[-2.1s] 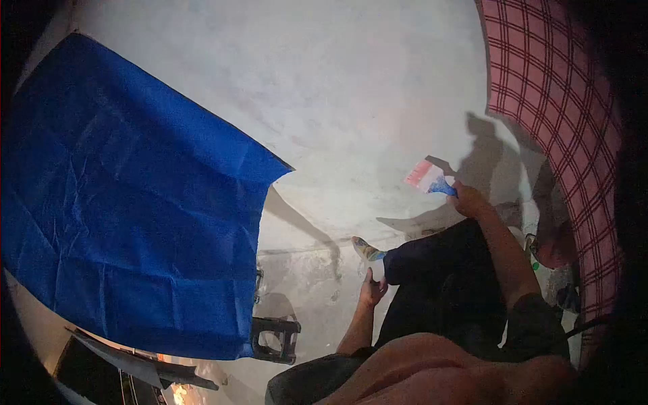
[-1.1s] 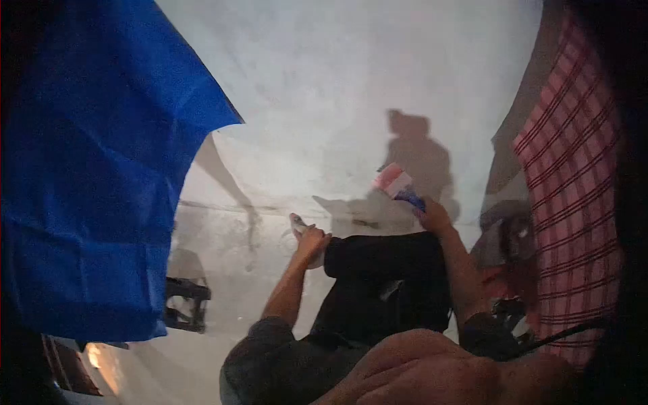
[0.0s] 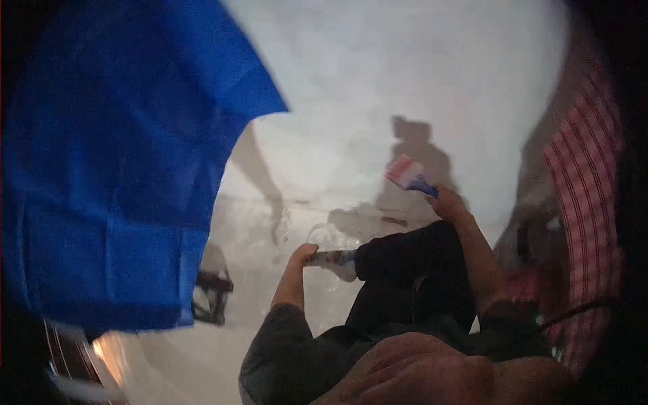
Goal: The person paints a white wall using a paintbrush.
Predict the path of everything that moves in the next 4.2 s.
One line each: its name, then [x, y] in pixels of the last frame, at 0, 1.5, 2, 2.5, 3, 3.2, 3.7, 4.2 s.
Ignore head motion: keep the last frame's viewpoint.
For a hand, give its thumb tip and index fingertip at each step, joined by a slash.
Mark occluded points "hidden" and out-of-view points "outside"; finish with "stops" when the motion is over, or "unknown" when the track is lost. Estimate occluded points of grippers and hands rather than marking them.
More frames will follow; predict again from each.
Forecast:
wide paintbrush with blue handle: [412, 177] [437, 173] [440, 174] [435, 177] [434, 178] [436, 178] [454, 179] [411, 84]
left hand: [315, 247]/[315, 252] [349, 240]/[332, 233] [354, 245]/[342, 232] [345, 238]/[336, 233] [346, 241]/[336, 239] [361, 232]/[341, 230] [373, 233]/[358, 220] [364, 219]/[354, 211]
right hand: [428, 197]/[434, 188] [450, 193]/[452, 189] [450, 195]/[452, 191] [450, 196]/[452, 191] [449, 198]/[453, 192] [452, 198]/[456, 191] [465, 199]/[470, 195] [421, 112]/[428, 105]

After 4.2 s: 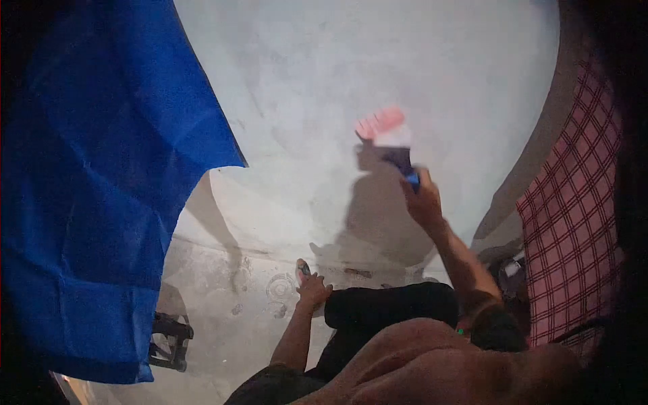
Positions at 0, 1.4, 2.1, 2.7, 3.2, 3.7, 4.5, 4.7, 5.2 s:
wide paintbrush with blue handle: [394, 145] [360, 21] [494, 5] outside outside outside outside outside outside
left hand: [330, 286]/[318, 275] [301, 284]/[293, 273] [319, 286]/[316, 275] [326, 297]/[328, 294] [320, 299]/[318, 296] [319, 297]/[319, 293] [333, 289]/[329, 287] [328, 284]/[325, 285] [329, 287]/[323, 289]
right hand: [402, 181]/[412, 170] [380, 48]/[393, 37] [489, 29]/[491, 35] outside outside outside outside outside outside

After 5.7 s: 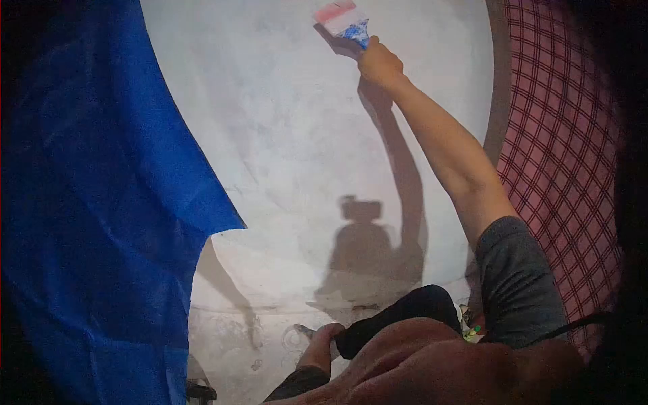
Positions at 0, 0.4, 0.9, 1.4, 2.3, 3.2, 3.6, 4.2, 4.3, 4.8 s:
wide paintbrush with blue handle: [348, 27] [345, 35] [416, 144] [444, 239] [453, 322] [438, 318] [437, 320] [446, 313] [449, 313] [460, 318]
left hand: [343, 332]/[341, 331] [340, 333]/[338, 332] [336, 336]/[333, 336] [330, 336]/[324, 326] [316, 307]/[310, 304] [303, 308]/[299, 306] [298, 307]/[297, 305] [313, 305]/[309, 303] [313, 304]/[310, 304] [331, 337]/[325, 337]
right hand: [366, 58]/[374, 49] [367, 61]/[374, 50] [430, 173]/[435, 164] [450, 319]/[461, 312] [454, 329]/[460, 327] [439, 319]/[441, 320] [439, 325]/[440, 325] [446, 315]/[449, 318] [453, 318]/[452, 322] [464, 329]/[459, 333]

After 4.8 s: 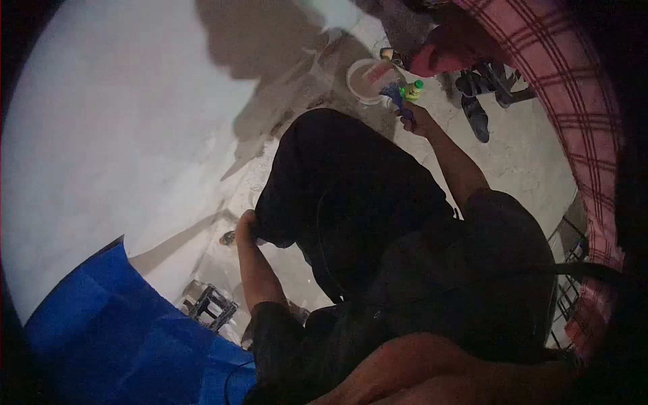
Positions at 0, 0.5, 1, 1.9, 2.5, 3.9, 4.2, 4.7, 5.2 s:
wide paintbrush with blue handle: [388, 87] [314, 59] hidden hidden hidden hidden hidden hidden hidden
left hand: [261, 218]/[259, 221] [267, 215]/[265, 211] [270, 229]/[270, 225] [269, 238]/[269, 235] [267, 232]/[266, 228] [265, 233]/[263, 230] [264, 235]/[262, 231] [268, 228]/[265, 225] [270, 223]/[267, 221]
right hand: [403, 100]/[400, 107] [351, 68]/[342, 77] unknown

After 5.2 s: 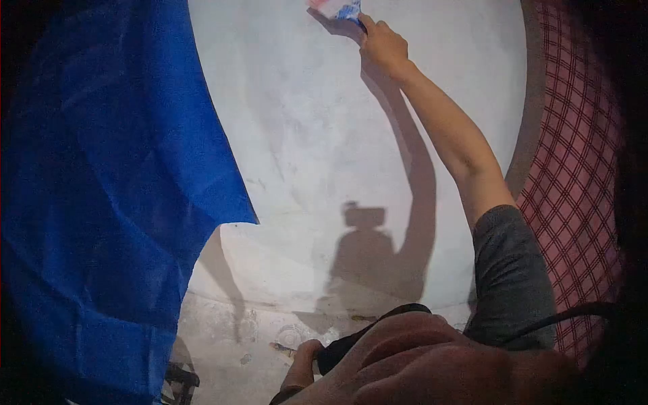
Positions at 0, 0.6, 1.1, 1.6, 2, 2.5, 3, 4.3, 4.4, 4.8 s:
wide paintbrush with blue handle: [341, 9] [351, 21] [355, 46] [328, 40] [360, 22] [314, 35] [320, 43] [351, 32] [357, 37] [377, 38]
left hand: [325, 353]/[319, 350] [325, 352]/[319, 350] [316, 348]/[312, 348] [316, 349]/[312, 349] [315, 349]/[312, 349] [316, 347]/[312, 347] [314, 348]/[312, 347] [313, 345]/[311, 345] stops
right hand: [362, 33]/[363, 17] [369, 36]/[369, 23] [356, 47]/[354, 33] [356, 52]/[351, 38] [362, 27]/[354, 24] [338, 42]/[338, 47] [343, 57]/[337, 66] [376, 49]/[370, 56] [378, 53]/[377, 63] [400, 56]/[389, 64]

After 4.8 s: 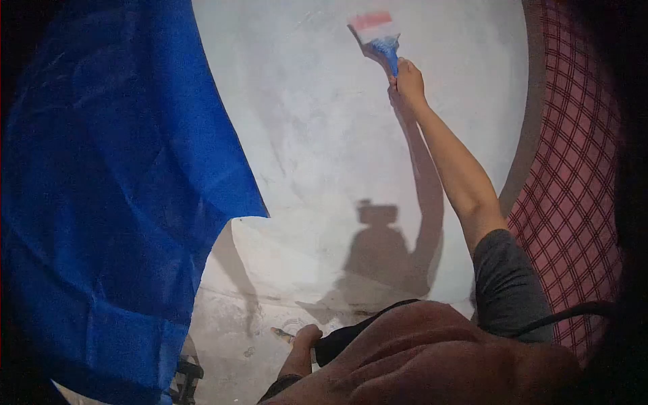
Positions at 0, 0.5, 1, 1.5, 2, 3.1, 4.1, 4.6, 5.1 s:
wide paintbrush with blue handle: [381, 39] [376, 33] [424, 113] [461, 123] [433, 89] [439, 179] [430, 207] [484, 182] [442, 239]
left hand: [318, 334]/[315, 335] [318, 328]/[315, 328] [316, 327]/[314, 330] [312, 321]/[311, 323] [315, 320]/[312, 322] [322, 320]/[318, 323] [326, 330]/[323, 332] [330, 325]/[324, 328] [333, 326]/[326, 328]
right hand: [402, 57]/[392, 64] [399, 46]/[391, 55] [443, 135]/[434, 143] [462, 150]/[461, 146] [439, 114]/[442, 109] [438, 198]/[434, 205] [423, 220]/[419, 225] [481, 197]/[474, 196] [441, 251]/[440, 254]

